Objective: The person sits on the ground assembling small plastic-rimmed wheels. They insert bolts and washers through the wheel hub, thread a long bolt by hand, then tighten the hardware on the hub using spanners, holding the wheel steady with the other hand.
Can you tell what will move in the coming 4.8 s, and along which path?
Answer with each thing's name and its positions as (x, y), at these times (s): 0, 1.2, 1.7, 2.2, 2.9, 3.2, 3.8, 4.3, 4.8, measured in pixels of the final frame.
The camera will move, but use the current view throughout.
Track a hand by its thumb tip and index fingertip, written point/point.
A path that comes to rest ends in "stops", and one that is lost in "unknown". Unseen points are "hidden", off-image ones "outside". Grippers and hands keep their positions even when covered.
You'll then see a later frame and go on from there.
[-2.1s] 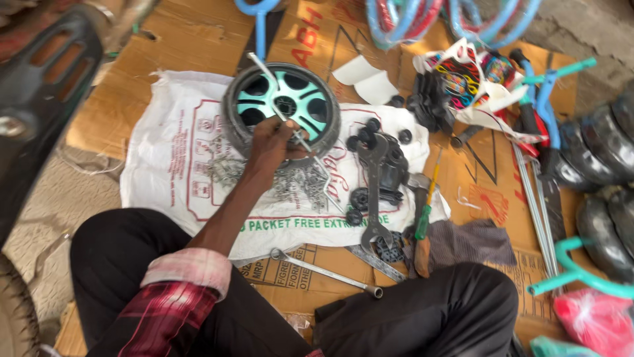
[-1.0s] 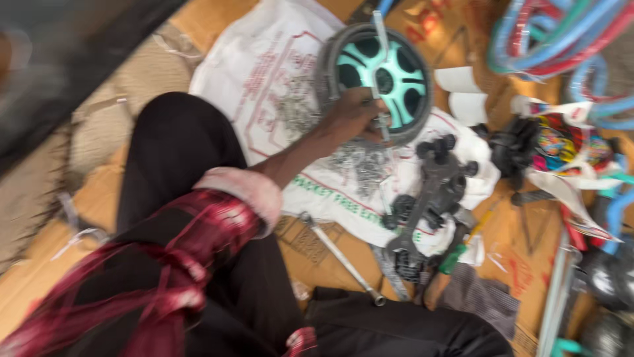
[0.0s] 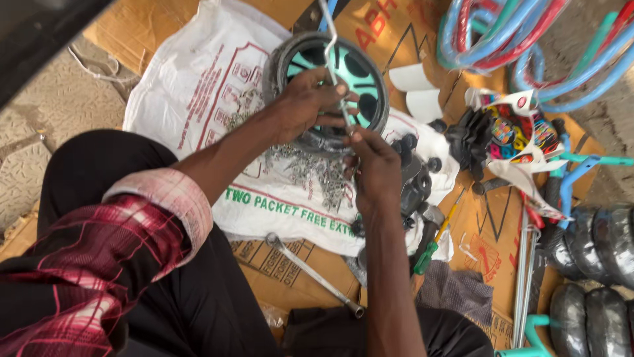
bent metal crank axle rod: (344, 107) (348, 115) (347, 116) (352, 119) (350, 116) (348, 112) (350, 114) (342, 117) (320, 110)
left hand: (342, 87)/(343, 90) (346, 89)/(346, 91) (346, 91)/(347, 93) (354, 95)/(353, 91) (361, 110)/(347, 90) (360, 113)/(346, 94) (362, 108)/(351, 98) (348, 77)/(356, 94) (319, 62)/(323, 95)
right hand: (353, 137)/(348, 131) (355, 133)/(351, 131) (352, 134)/(348, 136) (349, 137)/(356, 135) (351, 133)/(355, 132) (353, 133)/(351, 136) (350, 134)/(355, 134) (350, 138)/(329, 143) (314, 152)/(310, 156)

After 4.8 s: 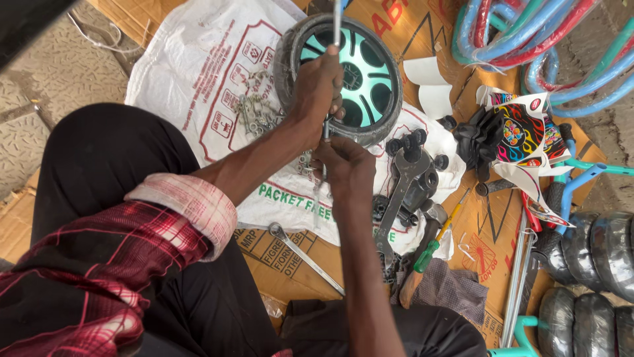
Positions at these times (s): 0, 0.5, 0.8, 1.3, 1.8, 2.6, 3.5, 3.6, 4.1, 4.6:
bent metal crank axle rod: (330, 99) (332, 120) (329, 126) (330, 126) (330, 122) (330, 119) (332, 122) (333, 122) (331, 118) (330, 114)
left hand: (333, 47)/(334, 83) (333, 44)/(319, 88) (330, 52)/(319, 82) (325, 42)/(317, 85) (321, 36)/(312, 84) (326, 30)/(311, 80) (328, 32)/(312, 83) (329, 32)/(315, 83) (322, 36)/(314, 82) (314, 29)/(314, 76)
right hand: (321, 144)/(317, 147) (329, 146)/(316, 154) (319, 147)/(321, 141) (332, 148)/(323, 147) (332, 158)/(338, 142) (338, 155)/(335, 141) (342, 149)/(339, 143) (341, 147)/(336, 141) (342, 153)/(335, 148) (344, 162)/(334, 150)

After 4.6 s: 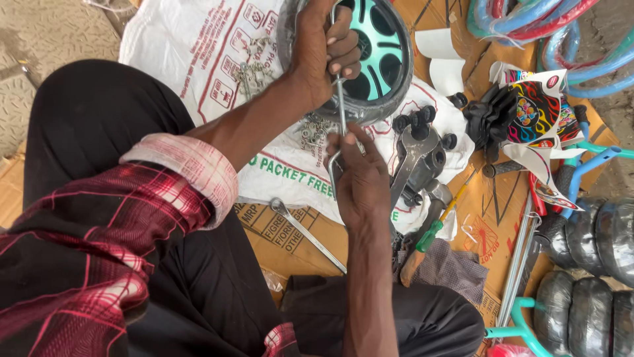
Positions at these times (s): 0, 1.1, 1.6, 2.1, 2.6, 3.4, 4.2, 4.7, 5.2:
bent metal crank axle rod: (339, 84) (339, 86) (338, 85) (337, 86) (336, 84) (324, 75) (333, 92) (334, 94) (332, 86)
left hand: outside/(324, 42) outside/(325, 40) outside/(323, 39) outside/(325, 41) outside/(327, 43) outside/(310, 20) (338, 59)/(336, 47) (336, 52)/(336, 48) (334, 45)/(333, 47)
right hand: (351, 135)/(341, 124) (343, 143)/(342, 143) (322, 159)/(331, 163) (346, 141)/(340, 146) (318, 147)/(332, 160) (333, 176)/(343, 177) (361, 188)/(373, 191) (367, 182)/(374, 179) (378, 183)/(378, 173)

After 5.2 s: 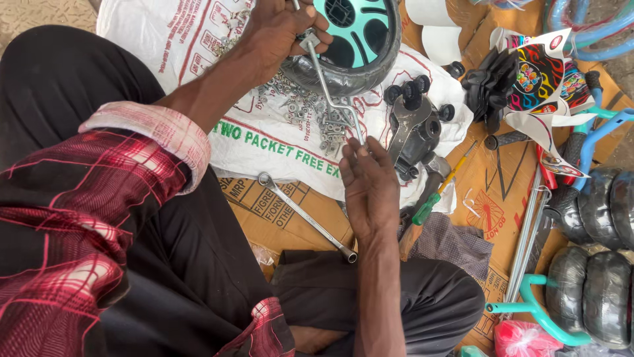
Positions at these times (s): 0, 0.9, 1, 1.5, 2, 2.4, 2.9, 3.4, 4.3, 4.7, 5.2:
bent metal crank axle rod: (313, 55) (315, 46) (329, 45) (394, 84) (394, 90) (386, 80) (443, 164) (413, 185) (385, 136) (399, 153) (414, 134)
black wheel with teal spokes: (339, 18) (339, 18) (339, 18) (339, 18) (339, 18) (339, 18) (339, 18) (339, 18) (351, 16) (393, 41) (410, 81)
left hand: (312, 11)/(312, 14) (324, 11)/outside (340, 10)/outside (409, 87)/(408, 78) (419, 93)/(405, 83) (418, 63)/(410, 54) (423, 170)/(438, 155) (394, 165)/(428, 156) outside (349, 16)/outside (379, 55)/outside
right hand: (366, 153)/(367, 144) (342, 166)/(342, 156) (348, 167)/(346, 157) (338, 160)/(348, 144) (342, 156)/(355, 141) (351, 155)/(356, 148) (496, 178)/(423, 158) (410, 238)/(406, 200) (402, 223)/(407, 199) (413, 225)/(416, 203) (413, 176)/(417, 153)

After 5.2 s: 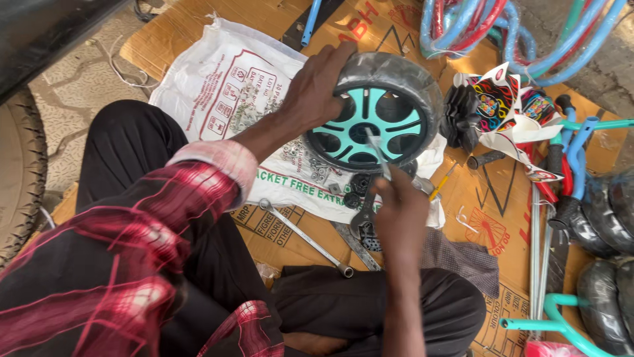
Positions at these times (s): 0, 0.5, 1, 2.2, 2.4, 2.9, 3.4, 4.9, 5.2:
bent metal crank axle rod: (377, 152) (365, 149) (384, 158) (369, 15) (349, 25) (351, 37) (347, 28) (384, 51) (378, 55)
black wheel with teal spokes: (371, 115) (370, 115) (414, 118) (345, 72) (316, 74) (307, 86) (327, 85) (341, 99) (341, 99)
small square metal plate: (335, 188) (335, 188) (335, 188) (334, 191) (335, 191) hidden hidden (411, 8) (398, 12)
left hand: (341, 100)/(353, 51) (336, 101)/(351, 54) (389, 114)/(430, 72) (377, 17)/(368, 18) (349, 33)/(340, 30) (345, 56)/(328, 52) (344, 65)/(334, 51) (372, 73)/(361, 71) (373, 72)/(361, 70)
right hand: (384, 185)/(385, 168) (363, 168)/(367, 150) (371, 179)/(378, 161) (338, 196)/(342, 183) (336, 195)/(341, 183) (334, 195)/(336, 179) (354, 186)/(355, 180) (423, 18)/(434, 4) (409, 16)/(408, 0)

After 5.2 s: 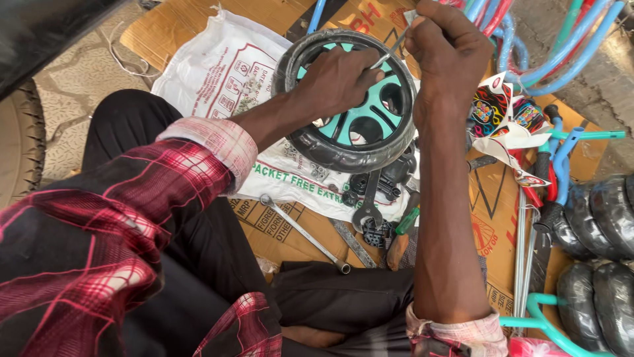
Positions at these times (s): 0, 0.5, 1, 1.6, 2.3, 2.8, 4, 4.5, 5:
bent metal crank axle rod: (384, 58) (376, 44) (378, 49) (369, 55) (366, 56) (365, 40) (384, 57) (376, 63) (378, 67)
black wheel with teal spokes: (347, 99) (339, 90) (345, 92) (348, 88) (344, 89) (341, 87) (352, 95) stops
small square metal plate: (410, 18) (374, 46) (360, 61) hidden hidden (346, 74) (356, 89) stops
smartphone: hidden hidden hidden (304, 341) (197, 335) hidden hidden hidden hidden
left hand: (379, 74)/(367, 71) (384, 75)/(374, 31) (368, 64)/(361, 63) (369, 73)/(360, 66) (359, 83)/(351, 70) (348, 71)/(344, 73) (347, 124)/(364, 77) (343, 131)/(361, 64) (357, 130)/(336, 57)
right hand: (419, 23)/(419, 7) (399, 66)/(398, 67) (357, 271)/(318, 305) (350, 275)/(299, 305) (248, 319)/(251, 300) (336, 194)/(338, 185) (433, 112)/(443, 102) (393, 42)/(390, 45) (399, 47)/(395, 54)

